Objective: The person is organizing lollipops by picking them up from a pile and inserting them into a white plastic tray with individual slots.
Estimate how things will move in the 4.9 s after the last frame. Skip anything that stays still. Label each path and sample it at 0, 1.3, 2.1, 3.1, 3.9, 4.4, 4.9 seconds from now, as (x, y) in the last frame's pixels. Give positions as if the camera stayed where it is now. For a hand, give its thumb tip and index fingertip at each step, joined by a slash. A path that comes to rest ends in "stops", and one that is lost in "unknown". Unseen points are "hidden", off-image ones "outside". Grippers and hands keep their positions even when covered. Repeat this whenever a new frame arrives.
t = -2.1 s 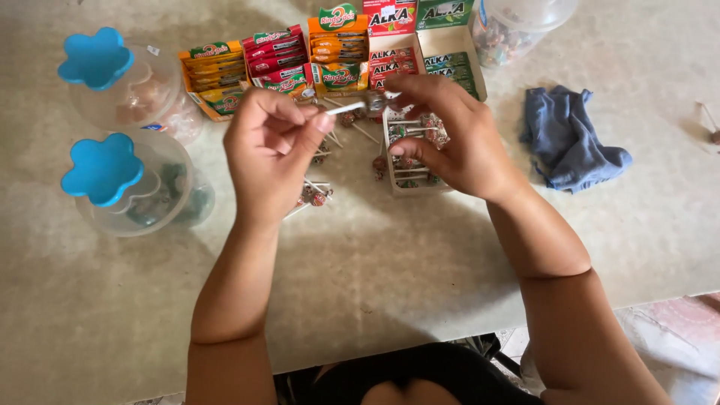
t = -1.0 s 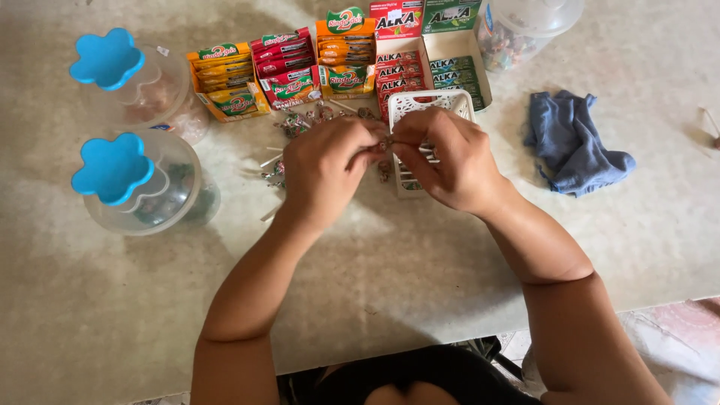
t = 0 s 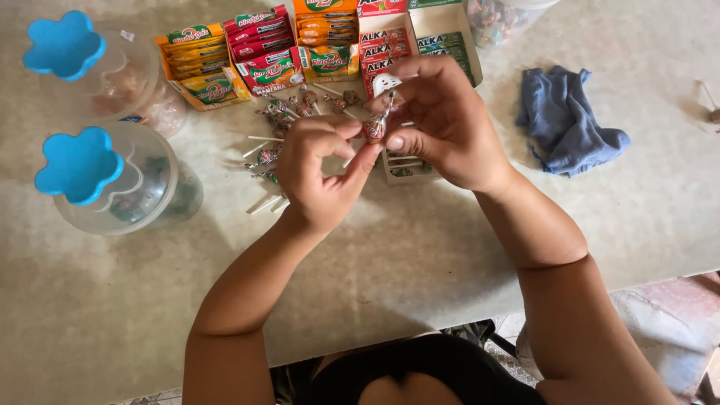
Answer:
red-wrapped lollipop: (374, 130) hidden (405, 166) stops
green-wrapped lollipop: hidden hidden hidden (365, 155) (372, 146) (381, 140) (446, 135)
left hand: (374, 143)/(348, 154) (311, 91)/(304, 94) (291, 124)/(293, 110) (357, 157)/(361, 97) (342, 122)/(357, 103) (375, 145)/(373, 126) (376, 146)/(353, 95)
right hand: (390, 141)/(401, 78) (405, 163)/(405, 160) (403, 137)/(402, 112) (384, 140)/(373, 143) (405, 121)/(388, 134) (403, 138)/(387, 127) (442, 138)/(446, 138)

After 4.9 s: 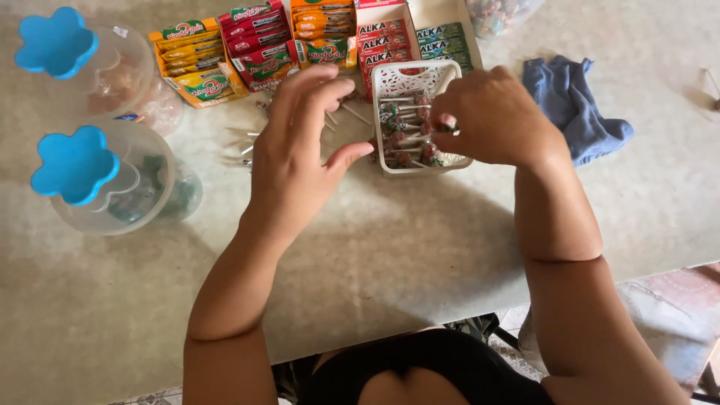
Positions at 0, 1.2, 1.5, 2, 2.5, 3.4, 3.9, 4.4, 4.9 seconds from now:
green-wrapped lollipop: hidden hidden hidden (305, 120) (359, 144) (384, 120) (383, 120) (400, 88) (390, 89)
left hand: (370, 140)/(344, 88) (254, 110)/(248, 81) (285, 142)/(286, 129) (309, 130)/(302, 107) (366, 176)/(358, 103) (375, 127)/(364, 109) (391, 130)/(362, 156) (318, 78)/(303, 92) (313, 83)/(297, 86)
right hand: (439, 131)/(443, 131) (435, 149)/(434, 168) (420, 153)/(432, 152) (377, 123)/(376, 86) (369, 138)/(367, 132) (398, 110)/(403, 113) (399, 121)/(399, 62) (411, 95)/(405, 78) (397, 94)/(394, 82)

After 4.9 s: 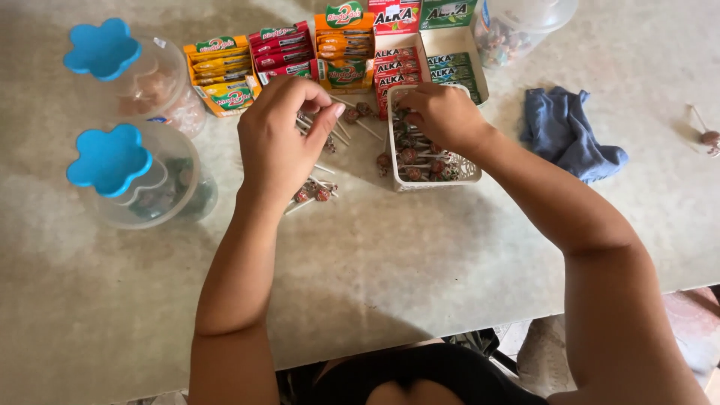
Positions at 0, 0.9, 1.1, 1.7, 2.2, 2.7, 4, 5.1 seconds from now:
red-wrapped lollipop: hidden hidden hidden (394, 123) (394, 152) (405, 148) hidden hidden
left hand: (340, 104)/(325, 106) (295, 138)/(317, 130) (303, 136)/(318, 129) (370, 131)/(352, 124) (389, 138)/(396, 156) (397, 139)/(402, 151) (419, 93)/(427, 87) (415, 106)/(405, 109)
right hand: (407, 118)/(405, 107) (439, 110)/(434, 80) (460, 105)/(459, 75) (406, 158)/(417, 104) (410, 135)/(404, 138) (410, 136)/(411, 135) (454, 104)/(446, 109) (444, 106)/(443, 108)

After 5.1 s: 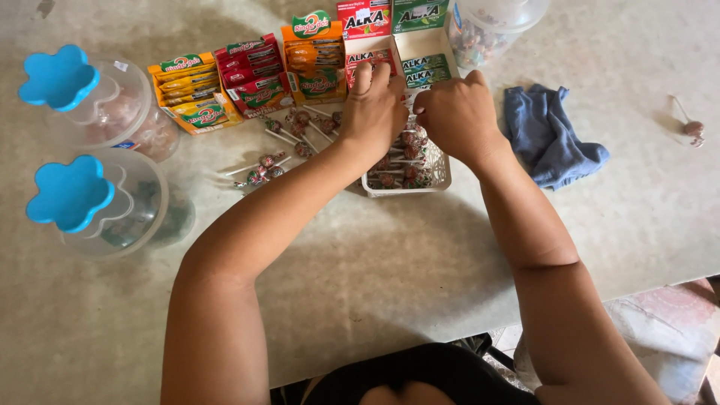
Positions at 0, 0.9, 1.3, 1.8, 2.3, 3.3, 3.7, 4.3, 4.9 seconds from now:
red-wrapped lollipop: hidden hidden hidden hidden (340, 147) (351, 154) (370, 158) (402, 118) hidden
left hand: (393, 115)/(383, 118) (337, 96)/(354, 95) (303, 148)/(314, 144) (298, 156)/(314, 154) (326, 159)/(331, 140) (359, 163)/(324, 136) (376, 151)/(354, 163) (338, 141)/(326, 113) (368, 187)/(361, 152)
right hand: (422, 114)/(421, 116) (458, 80)/(435, 82) (442, 177)/(444, 147) (407, 150)/(409, 124) (360, 179)/(353, 122) (375, 151)/(372, 112) (381, 155)/(389, 93) (397, 130)/(385, 119) (382, 136)/(375, 126)

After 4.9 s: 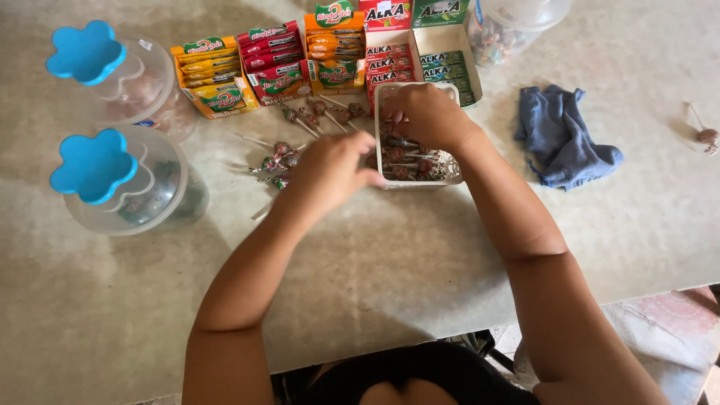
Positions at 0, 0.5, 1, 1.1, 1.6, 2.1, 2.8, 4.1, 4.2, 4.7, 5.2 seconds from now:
green-wrapped lollipop: (290, 115) (290, 115) (298, 121) (299, 122) (307, 128) (373, 140) (373, 137) (392, 152) (391, 153) (395, 157) (398, 158)
left hand: (379, 180)/(373, 145) (381, 189)/(383, 157) (276, 129)/(291, 127) (283, 119)/(295, 105) (298, 139)/(300, 101) (361, 163)/(349, 122) (356, 135)/(349, 132) (367, 146)/(359, 151) (367, 146)/(361, 152) (373, 158)/(369, 159) (374, 159)/(369, 162)
right hand: (394, 130)/(386, 120) (395, 129)/(385, 114) (417, 112)/(409, 89) (417, 116)/(409, 91) (372, 147)/(366, 118) (384, 134)/(379, 123) (382, 142)/(386, 119) (388, 155)/(390, 136) (383, 171)/(389, 136) (394, 170)/(394, 147) (397, 175)/(396, 145)

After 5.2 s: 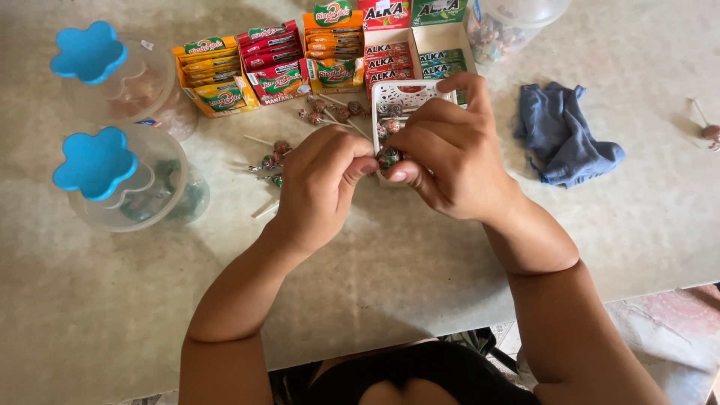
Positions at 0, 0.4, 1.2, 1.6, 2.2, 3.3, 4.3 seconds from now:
green-wrapped lollipop: (388, 158) (385, 156) (411, 100) (439, 105) hidden hidden hidden
left hand: (369, 159)/(365, 162) (365, 154)/(361, 159) (342, 140)/(337, 138) (355, 142)/(337, 143) (361, 147)/(342, 148) (292, 121)/(302, 111) (341, 132)/(342, 123)
right hand: (392, 175)/(392, 145) (380, 173)/(384, 138) (416, 117)/(399, 99) (441, 115)/(425, 110) (426, 137)/(424, 131) (423, 140)/(417, 108) (346, 147)/(343, 128)

